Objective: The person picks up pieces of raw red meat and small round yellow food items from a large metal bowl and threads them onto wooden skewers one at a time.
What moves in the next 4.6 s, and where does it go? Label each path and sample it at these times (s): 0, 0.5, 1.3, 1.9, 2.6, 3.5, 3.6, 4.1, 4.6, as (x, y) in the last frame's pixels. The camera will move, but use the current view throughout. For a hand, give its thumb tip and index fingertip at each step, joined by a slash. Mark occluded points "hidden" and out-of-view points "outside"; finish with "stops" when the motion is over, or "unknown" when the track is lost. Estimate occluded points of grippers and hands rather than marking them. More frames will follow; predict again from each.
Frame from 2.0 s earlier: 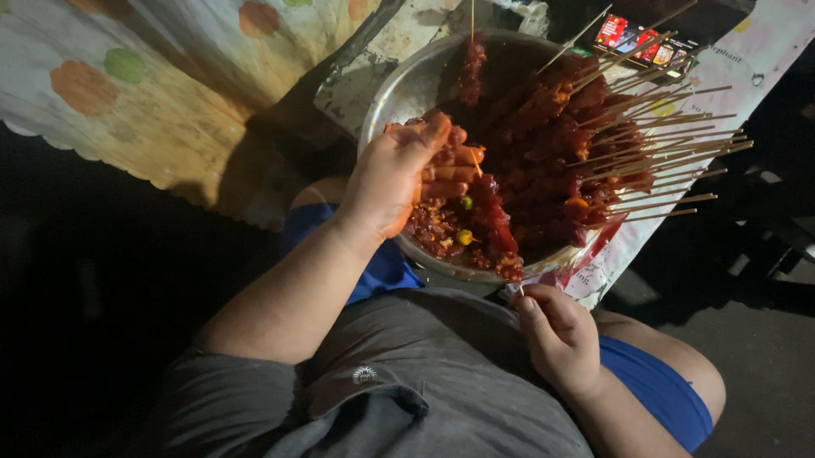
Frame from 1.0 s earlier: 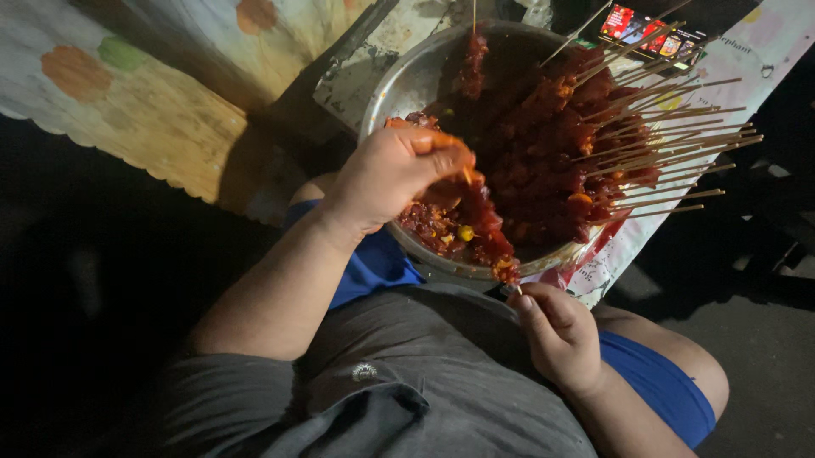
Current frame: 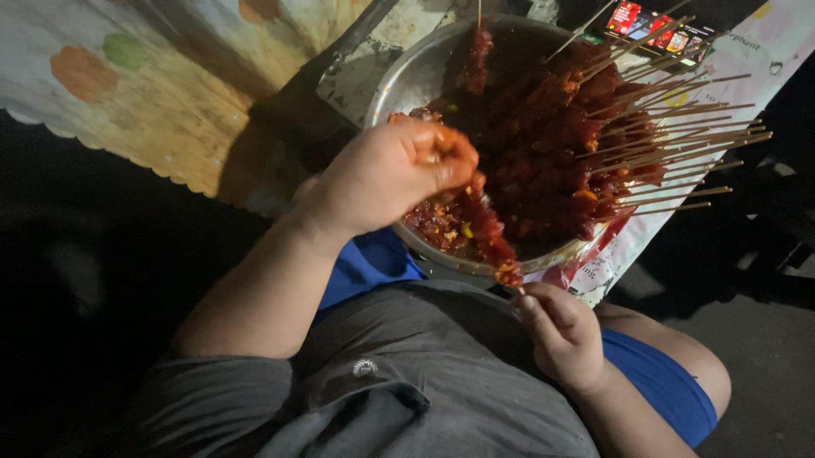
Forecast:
wooden skewer of red meat: (489, 229) (492, 215) (487, 221) (485, 223) (486, 226) (504, 215) (504, 216) (503, 209) (521, 198)
left hand: (457, 167)/(473, 157) (444, 146)/(475, 134) (476, 162)/(489, 152) (456, 150)/(490, 150) (463, 162)/(490, 178) (497, 188)/(511, 177) (506, 199)/(517, 194) (527, 251)/(535, 210) (485, 203)/(503, 155)
right hand: (527, 303)/(518, 300) (527, 298)/(516, 299) (519, 301)/(511, 304) (522, 298)/(512, 304) (525, 305)/(516, 306) (537, 297)/(528, 298) (538, 296)/(527, 301) (537, 291)/(525, 296) (552, 288)/(538, 293)

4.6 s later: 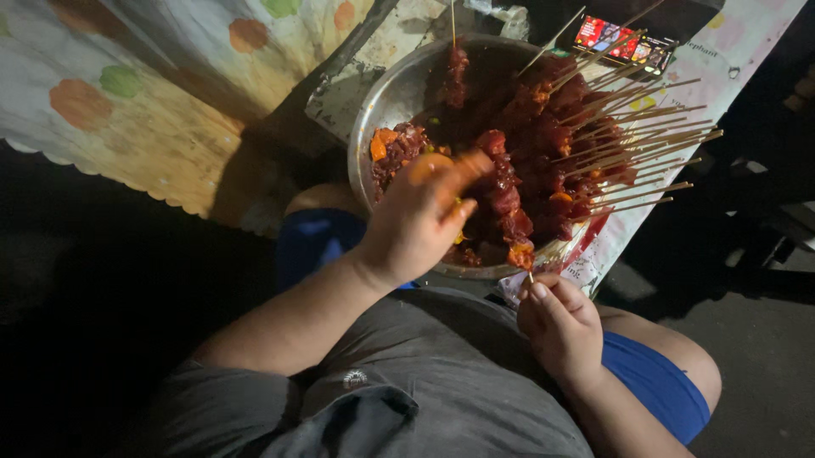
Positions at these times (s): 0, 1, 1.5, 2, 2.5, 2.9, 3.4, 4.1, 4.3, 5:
wooden skewer of red meat: (455, 76) (455, 76) (455, 76) (485, 61) (493, 196) (465, 219) (496, 201) (482, 195) (480, 198) (481, 202)
left hand: (471, 208)/(485, 162) (492, 109)/(495, 102) (496, 89)/(509, 75) (490, 85)/(478, 83) (464, 189)/(479, 174) (467, 215)/(481, 199) (464, 190)/(483, 167) (501, 216)/(510, 222) (499, 221)/(506, 223) (489, 206)/(500, 209)
right hand: (542, 290)/(528, 295) (563, 305)/(513, 307) (554, 305)/(507, 306) (549, 310)/(505, 310) (563, 280)/(530, 270) (507, 289)/(504, 280) (517, 287)/(504, 286) (500, 287)/(497, 278) (497, 287)/(493, 283) (504, 289)/(499, 287)

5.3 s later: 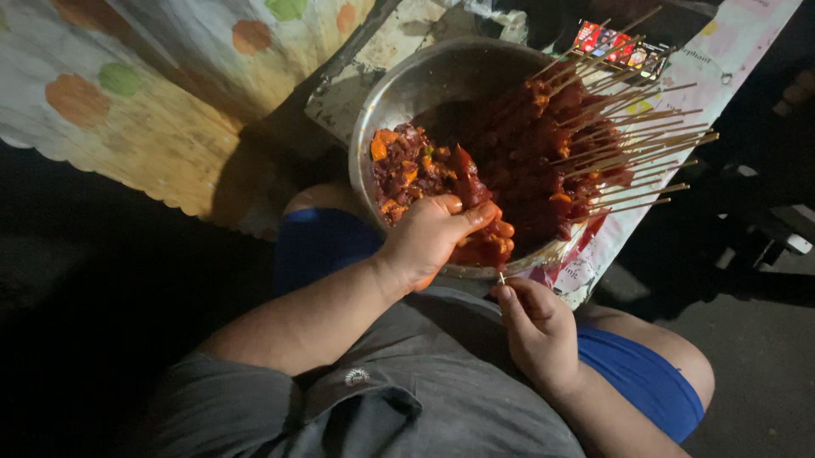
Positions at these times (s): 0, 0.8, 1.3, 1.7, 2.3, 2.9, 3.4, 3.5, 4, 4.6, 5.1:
wooden skewer of red meat: (479, 207) (472, 213) (474, 226) (474, 226) (504, 211) (499, 214) (501, 214) (498, 215) (500, 212) (495, 216) (490, 215)
left hand: (486, 205)/(498, 215) (468, 191)/(486, 204) (439, 158)/(466, 160) (457, 179)/(476, 187) (416, 160)/(415, 154) (371, 142)/(370, 146) (384, 157)/(382, 150) (384, 160)/(383, 153) (396, 159)/(393, 151) (432, 163)/(444, 140) (437, 154)/(447, 147)
right hand: (503, 292)/(496, 292) (502, 296)/(495, 297) (501, 299)/(496, 300) (504, 300)/(497, 301) (525, 290)/(515, 289) (523, 294)/(513, 296) (523, 295)/(514, 295) (523, 295)/(513, 295) (523, 294)/(514, 294) (521, 293)/(510, 293) (516, 295)/(507, 294)

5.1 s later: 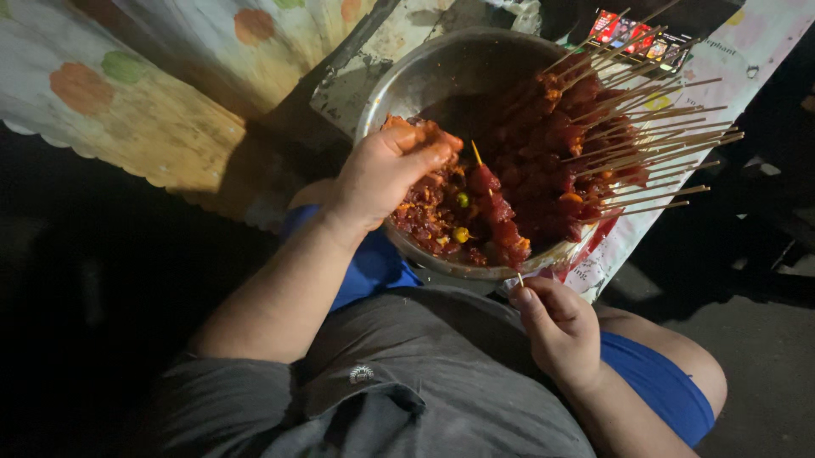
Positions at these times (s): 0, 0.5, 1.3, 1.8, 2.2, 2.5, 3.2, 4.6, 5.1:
wooden skewer of red meat: (498, 214) (476, 219) (478, 218) (488, 221) (488, 224) (489, 224) (490, 211) hidden hidden
piece of raw red meat: (447, 154) (439, 151) (451, 170) (470, 181) (472, 178) (471, 174) (475, 160) hidden hidden
left hand: (445, 152)/(455, 145) (429, 127)/(449, 144) (443, 147)/(465, 160) (465, 166)/(488, 175) (470, 177)/(485, 180) (485, 196)/(490, 187) (503, 242)/(513, 198) (448, 189)/(447, 162) (457, 194)/(458, 167)
right hand: (524, 295)/(515, 294) (514, 300)/(506, 296) (512, 298)/(507, 292) (516, 301)/(513, 293) (517, 303)/(514, 296) (514, 305)/(511, 299) (520, 299)/(513, 295) (645, 75)/(642, 46) (660, 111)/(672, 64)

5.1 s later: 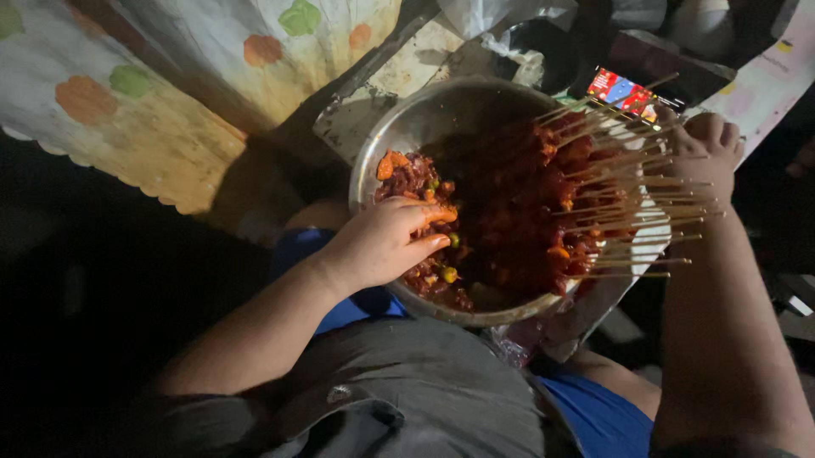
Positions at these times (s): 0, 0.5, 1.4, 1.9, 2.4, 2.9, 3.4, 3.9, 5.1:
left hand: (445, 243)/(449, 215) (444, 237)/(448, 211) (447, 239)/(453, 215) (450, 243)/(457, 218) (455, 243)/(459, 219) (452, 243)/(452, 215) (438, 225)/(438, 203) (436, 227)/(436, 207) (432, 202)/(430, 156)
right hand: (649, 165)/(664, 122) (645, 156)/(659, 125) (650, 145)/(697, 107) (670, 166)/(679, 156) (617, 262)/(619, 265) (664, 178)/(652, 165) (677, 189)/(661, 187) (663, 167)/(667, 169) (498, 375)/(473, 360)

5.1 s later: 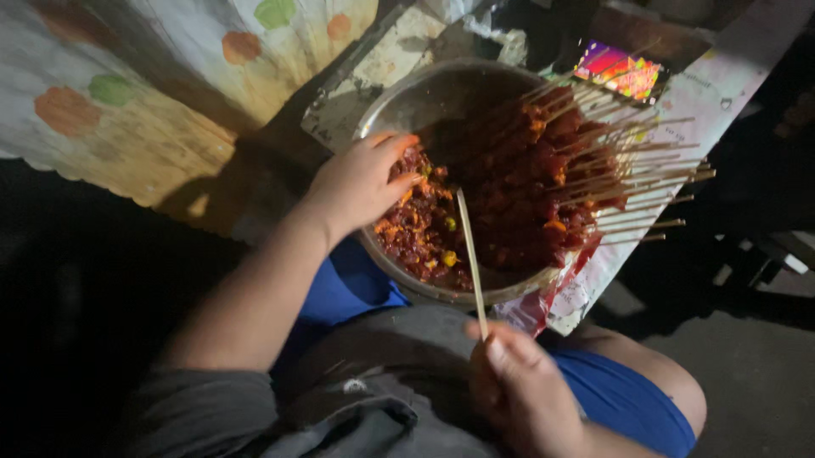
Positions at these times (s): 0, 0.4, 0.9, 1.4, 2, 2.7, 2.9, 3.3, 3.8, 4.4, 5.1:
bare wooden skewer: (472, 263) (557, 243) (568, 240) (563, 245) (560, 242) (565, 244) (558, 241) (561, 234) (550, 236) (540, 238) (521, 238)
heap of marinated meat pieces: (418, 219) (424, 226) (433, 232) (442, 229) (450, 234) (440, 222) (447, 221) (451, 232) (456, 230) (456, 237) (450, 235)
left hand: (416, 185)/(411, 142) (417, 224)/(441, 172) (441, 226)/(465, 212) (399, 247)/(442, 180) (446, 241)/(458, 198) (432, 229)/(442, 184) (443, 232)/(451, 177) (425, 239)/(424, 231) (453, 255)/(444, 240) (459, 207)/(465, 205) (437, 209)/(443, 195)
right hand: (493, 343)/(468, 332) (550, 318)/(533, 310) (555, 323)/(538, 307) (556, 327)/(540, 316) (553, 326)/(537, 315) (553, 327)/(538, 316) (551, 323)/(535, 309) (553, 317)/(541, 302) (548, 318)/(533, 307) (543, 316)/(529, 307) (527, 308)/(514, 302)

